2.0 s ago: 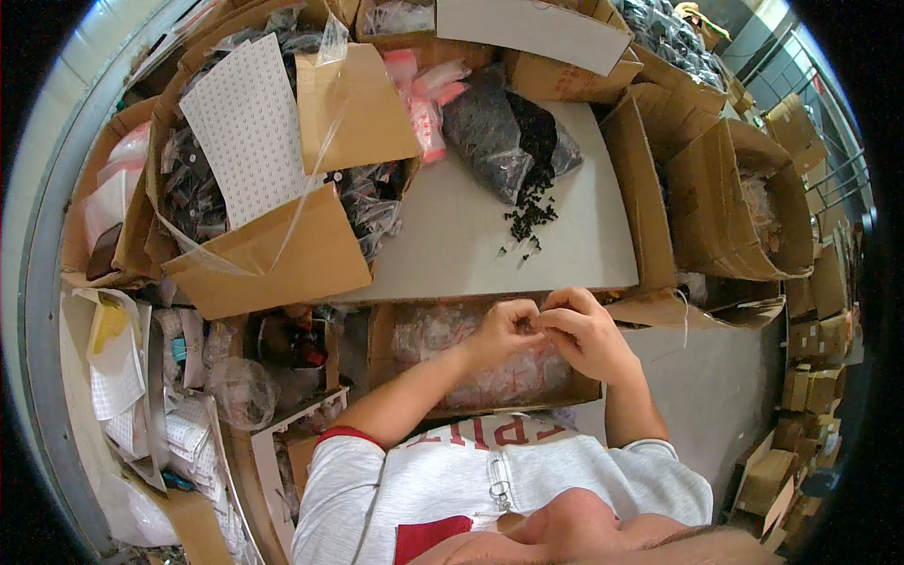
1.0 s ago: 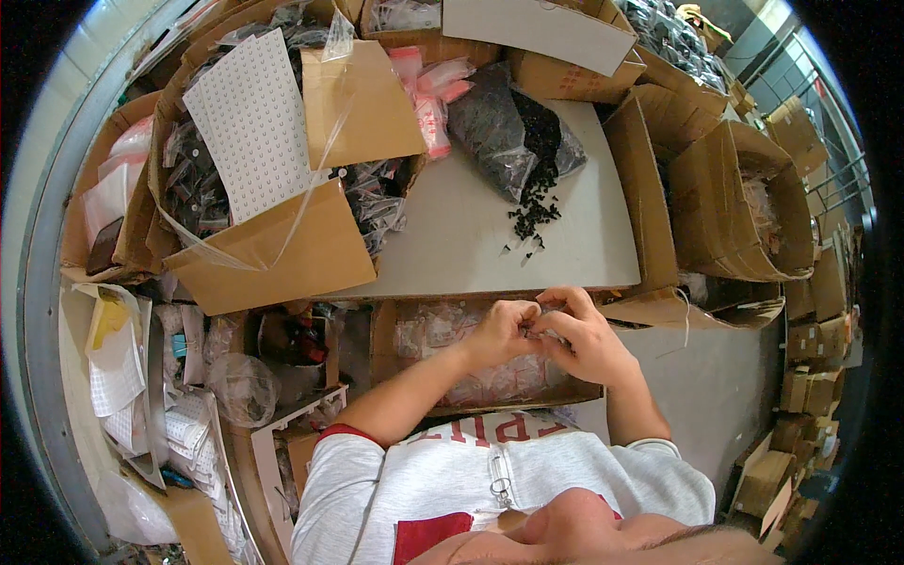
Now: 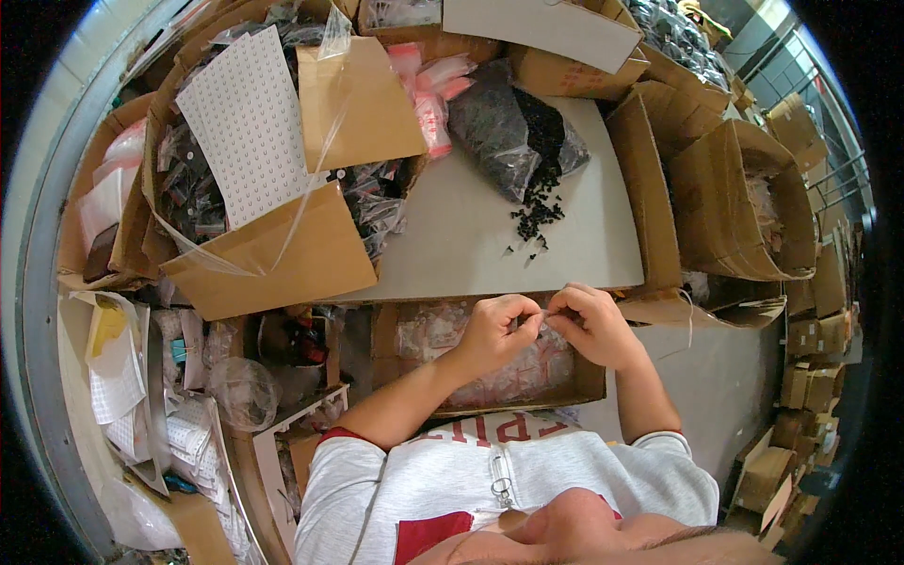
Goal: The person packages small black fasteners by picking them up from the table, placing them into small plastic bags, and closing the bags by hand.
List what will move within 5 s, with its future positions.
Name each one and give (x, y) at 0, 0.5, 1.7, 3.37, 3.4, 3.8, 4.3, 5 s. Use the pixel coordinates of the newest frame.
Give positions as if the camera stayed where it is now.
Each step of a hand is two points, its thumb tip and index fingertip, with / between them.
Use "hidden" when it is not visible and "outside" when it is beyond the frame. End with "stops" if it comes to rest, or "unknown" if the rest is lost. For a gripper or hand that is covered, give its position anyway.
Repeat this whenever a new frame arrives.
left hand: (536, 317)/(534, 319) (553, 341)/(551, 328) (539, 359)/(537, 348) (535, 344)/(535, 338) (537, 342)/(536, 337) (535, 339)/(540, 335) (542, 337)/(533, 336) (548, 332)/(534, 336)
right hand: (555, 321)/(556, 308) (612, 150)/(613, 153) (540, 269)/(538, 236) (542, 267)/(541, 241) (542, 267)/(541, 241) (542, 267)/(541, 241) (542, 266)/(542, 240) (577, 242)/(575, 223)

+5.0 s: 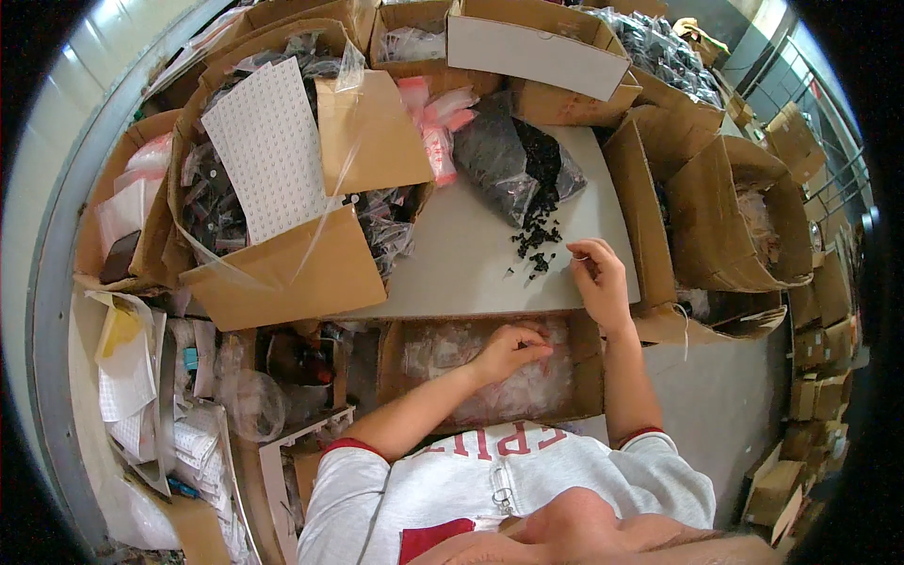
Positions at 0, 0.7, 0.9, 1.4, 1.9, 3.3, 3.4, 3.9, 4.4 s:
left hand: (549, 351)/(536, 355) (554, 349)/(538, 346) (559, 346)/(545, 344) (555, 360)/(553, 348) (557, 347)/(546, 330) (538, 378)/(542, 366) (542, 372)/(545, 362) (550, 357)/(555, 352) (547, 351)/(540, 350)
right hand: (574, 263)/(571, 245) (554, 274)/(554, 262) (555, 286)/(555, 277) (553, 350)/(545, 339) (558, 354)/(558, 341) (566, 263)/(556, 238) (556, 270)/(543, 244) (566, 287)/(563, 260) (564, 270)/(553, 248)

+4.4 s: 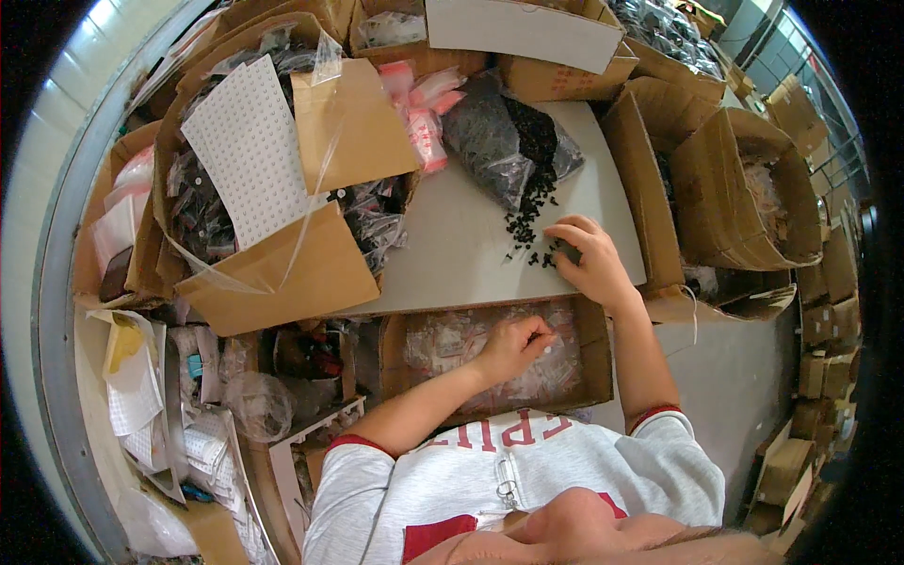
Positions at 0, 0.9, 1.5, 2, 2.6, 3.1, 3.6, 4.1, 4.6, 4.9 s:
small clear plastic bag: (551, 342) (553, 327) (544, 323) (553, 323) (555, 331) outside hidden hidden hidden hidden
small clear plastic bag: hidden hidden hidden hidden hidden hidden hidden hidden (544, 343) (552, 317)
left hand: (552, 337)/(544, 336) (562, 337)/(552, 334) (566, 336)/(564, 319) (565, 330)/(562, 319) (551, 325)/(543, 323) (540, 375)/(548, 357) (538, 377)/(544, 365) (547, 366)/(550, 351) (547, 340)/(546, 340) (551, 334)/(551, 331)
right hand: (565, 252)/(553, 230) (566, 264)/(563, 247) (559, 321)/(551, 311) (560, 339)/(562, 327) (561, 328)/(562, 321) (619, 52)/(611, 30) (577, 234)/(574, 220) (576, 248)/(575, 235) (577, 248)/(576, 239) (571, 305)/(574, 284)

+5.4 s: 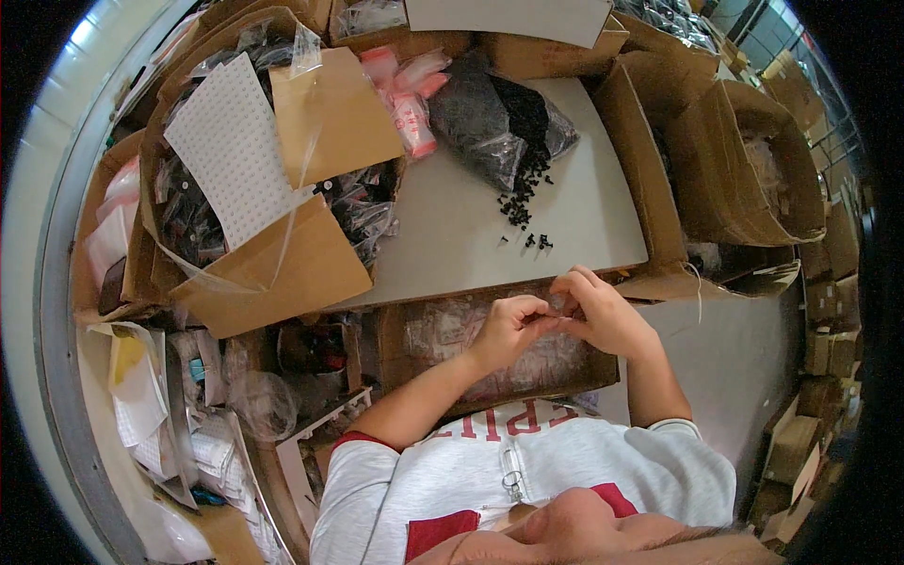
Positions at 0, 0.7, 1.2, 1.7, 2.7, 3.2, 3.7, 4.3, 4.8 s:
small clear plastic bag: (555, 312) (557, 313) (548, 303) (546, 309) (549, 302) (539, 297) hidden hidden hidden
pinch of small black fasteners: (544, 242) (541, 242) (550, 254) (537, 309) hidden hidden hidden hidden hidden
left hand: (553, 320)/(553, 313) (555, 315)/(551, 315) (563, 310)/(550, 311) (559, 324)/(556, 307) (539, 299)/(538, 294) (529, 291)/(528, 285) (544, 356)/(552, 344) (559, 331)/(535, 329) (546, 305)/(542, 319)
right hand: (565, 322)/(559, 287) (556, 242)/(550, 235) (561, 258)/(554, 252) (559, 312)/(550, 299) (555, 298)/(555, 287) (543, 289)/(537, 280) (555, 97)/(552, 73) (573, 224)/(574, 214) (558, 323)/(558, 294)

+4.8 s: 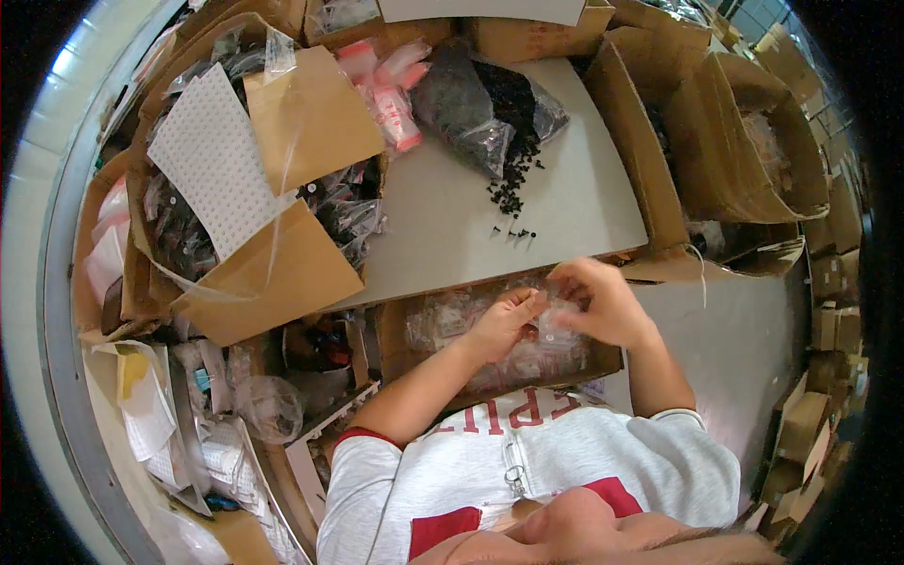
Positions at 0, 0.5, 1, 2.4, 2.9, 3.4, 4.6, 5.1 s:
pinch of small black fasteners: (521, 234) (521, 234) (521, 234) (521, 234) (517, 233) (521, 237) (527, 310) hidden
left hand: (545, 292)/(542, 307) (541, 292)/(531, 310) (552, 314)/(553, 289) (558, 320)/(557, 315) (555, 311)/(553, 307) (549, 307)/(539, 304) (557, 335)/(554, 308) (554, 319)/(546, 291)
right hand: (558, 311)/(557, 281) (573, 315)/(565, 286) (574, 307)/(567, 287) (548, 251)/(546, 234) (524, 241)/(523, 231) (531, 242)/(527, 233) (548, 326)/(539, 307) (557, 324)/(555, 311)

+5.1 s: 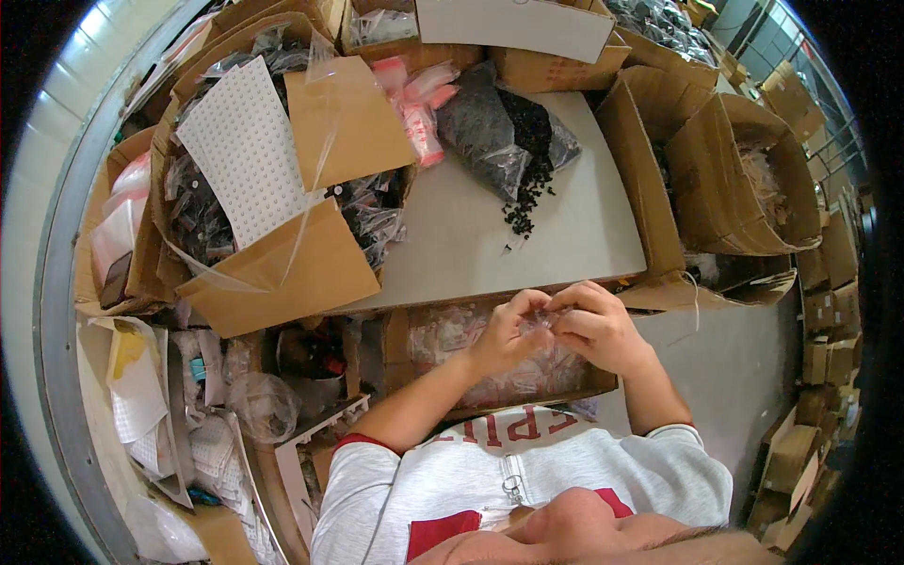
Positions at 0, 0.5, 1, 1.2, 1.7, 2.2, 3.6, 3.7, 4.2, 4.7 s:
small clear plastic bag: hidden hidden hidden hidden (556, 342) (559, 331) (548, 336) (551, 333) (550, 324) (544, 313)
left hand: (555, 336)/(549, 310) (542, 311)/(537, 307) (540, 361)/(546, 349) (543, 362)/(546, 360) (544, 349)/(553, 341) (556, 344)/(556, 335) (552, 334)/(549, 330) (550, 332)/(544, 329) (550, 329)/(546, 328) (550, 323)/(541, 327)
right hand: (558, 340)/(558, 328) (558, 314)/(555, 304) (576, 69)/(575, 40) (557, 141)/(551, 122) (523, 90)/(526, 92) (542, 19)/outside (556, 247)/(545, 227) (559, 245)/(548, 224) (554, 245)/(547, 227) (556, 244)/(550, 236)

